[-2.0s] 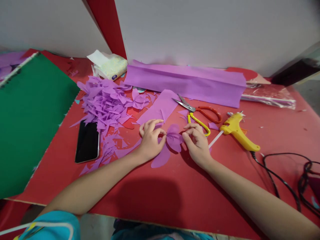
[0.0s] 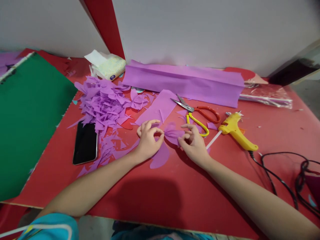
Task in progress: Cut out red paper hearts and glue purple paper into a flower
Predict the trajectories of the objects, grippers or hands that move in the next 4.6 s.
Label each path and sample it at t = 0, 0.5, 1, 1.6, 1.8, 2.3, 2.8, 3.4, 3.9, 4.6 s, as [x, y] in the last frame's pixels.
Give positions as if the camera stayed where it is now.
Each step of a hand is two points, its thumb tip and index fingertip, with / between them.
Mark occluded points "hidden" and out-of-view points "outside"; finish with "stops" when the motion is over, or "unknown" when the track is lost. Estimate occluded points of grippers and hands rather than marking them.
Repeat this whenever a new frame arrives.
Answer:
left hand: [161, 134]/[163, 136] [163, 140]/[164, 141] [163, 139]/[164, 141] [164, 139]/[164, 141] [164, 140]/[165, 141] [165, 140]/[165, 142] [165, 141]/[166, 142] [165, 142]/[165, 141] [166, 140]/[165, 142] [164, 136]/[164, 138]
right hand: [179, 139]/[180, 128] [173, 142]/[170, 140] [174, 141]/[173, 143] [170, 145]/[169, 143] [173, 144]/[171, 142] [170, 141]/[170, 141] [169, 140]/[169, 141] [170, 139]/[170, 141] [170, 139]/[169, 141] [178, 136]/[177, 130]

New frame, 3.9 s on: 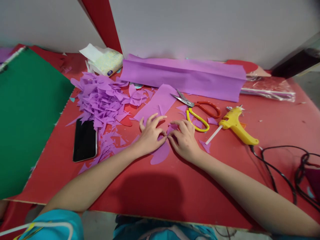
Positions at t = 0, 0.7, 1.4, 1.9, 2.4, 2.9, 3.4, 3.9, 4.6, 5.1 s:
left hand: [166, 136]/[165, 138] [164, 133]/[164, 135] [162, 129]/[163, 130] [162, 131]/[163, 132] [164, 133]/[164, 134] [164, 135]/[164, 136] [164, 135]/[163, 136] [164, 136]/[164, 137] [166, 137]/[165, 138] [166, 137]/[165, 138]
right hand: [170, 136]/[169, 137] [177, 132]/[177, 125] [181, 127]/[185, 121] [180, 129]/[183, 122] [178, 130]/[180, 123] [173, 139]/[170, 137] [170, 140]/[167, 139] [172, 139]/[169, 139] stops

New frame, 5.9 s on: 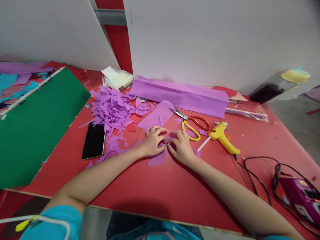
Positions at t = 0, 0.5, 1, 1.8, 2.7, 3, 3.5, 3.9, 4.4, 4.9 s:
purple paper flower: [170, 141] [171, 143] [173, 144] [173, 140] [173, 144] [172, 139] [171, 137] [172, 146] stops
left hand: [165, 145]/[165, 144] [167, 144]/[165, 145] [167, 141]/[166, 142] [166, 140]/[166, 142] [166, 141]/[166, 142] [165, 139]/[165, 140] [164, 138]/[163, 139] [167, 146]/[165, 146] stops
right hand: [169, 143]/[168, 145] [171, 141]/[171, 138] [175, 137]/[176, 131] [173, 139]/[175, 133] [175, 136]/[177, 132] [172, 139]/[175, 132] [177, 136]/[181, 131] [169, 147]/[169, 143] [169, 148]/[169, 145] [170, 145]/[169, 146]

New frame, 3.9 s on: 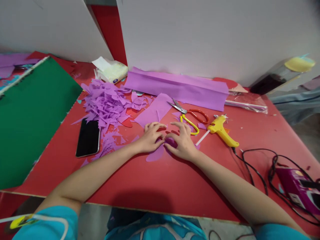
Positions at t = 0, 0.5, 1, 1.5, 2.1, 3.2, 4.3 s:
left hand: [165, 141]/[163, 141] [165, 141]/[164, 142] [165, 140]/[165, 140] [166, 138]/[165, 138] [167, 141]/[165, 140] [166, 143]/[166, 138] [167, 147]/[165, 141]
right hand: [167, 142]/[166, 138] [167, 143]/[167, 140] [168, 140]/[167, 141] [168, 140]/[167, 140] [168, 140]/[167, 141] [168, 145]/[166, 147] [166, 147]/[165, 149]

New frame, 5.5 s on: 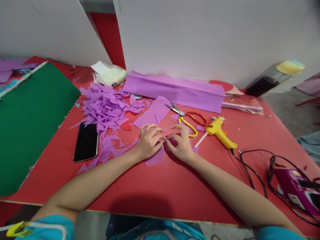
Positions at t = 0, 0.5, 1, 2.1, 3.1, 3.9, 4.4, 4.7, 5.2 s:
purple paper flower: [170, 143] [167, 140] [168, 137] [169, 131] [170, 131] [170, 131] [170, 131] [168, 130] [170, 134]
yellow hot glue gun: [217, 129] [217, 129] [219, 130] hidden [191, 146] [192, 147] [192, 147] [192, 146] [203, 137]
left hand: [164, 140]/[164, 139] [161, 136]/[161, 138] [160, 133]/[160, 136] [161, 135]/[161, 137] stops
right hand: [168, 139]/[167, 140] [195, 131]/[197, 121] [217, 136]/[221, 132] unknown

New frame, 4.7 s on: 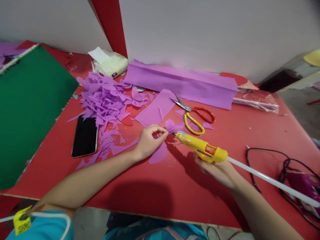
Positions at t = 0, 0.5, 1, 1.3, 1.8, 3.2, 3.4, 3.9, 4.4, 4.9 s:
purple paper flower: [174, 127] [175, 131] [177, 138] [178, 143] [175, 144] [174, 146] stops
yellow hot glue gun: [202, 147] [214, 137] [224, 132] stops
left hand: [167, 133]/[167, 136] [166, 133]/[166, 135] [167, 138]/[167, 142] [170, 141]/[167, 143] [169, 141]/[167, 143] [169, 140]/[168, 142] [171, 142]/[168, 143] [172, 144]/[167, 144] stops
right hand: [195, 159]/[195, 162] [204, 144]/[207, 138] [224, 134]/[232, 127] [179, 150]/[175, 136] [175, 142]/[175, 142] [177, 143]/[175, 145] [176, 144]/[175, 146] [175, 144]/[175, 146] [175, 145]/[174, 147] [177, 146]/[175, 143]

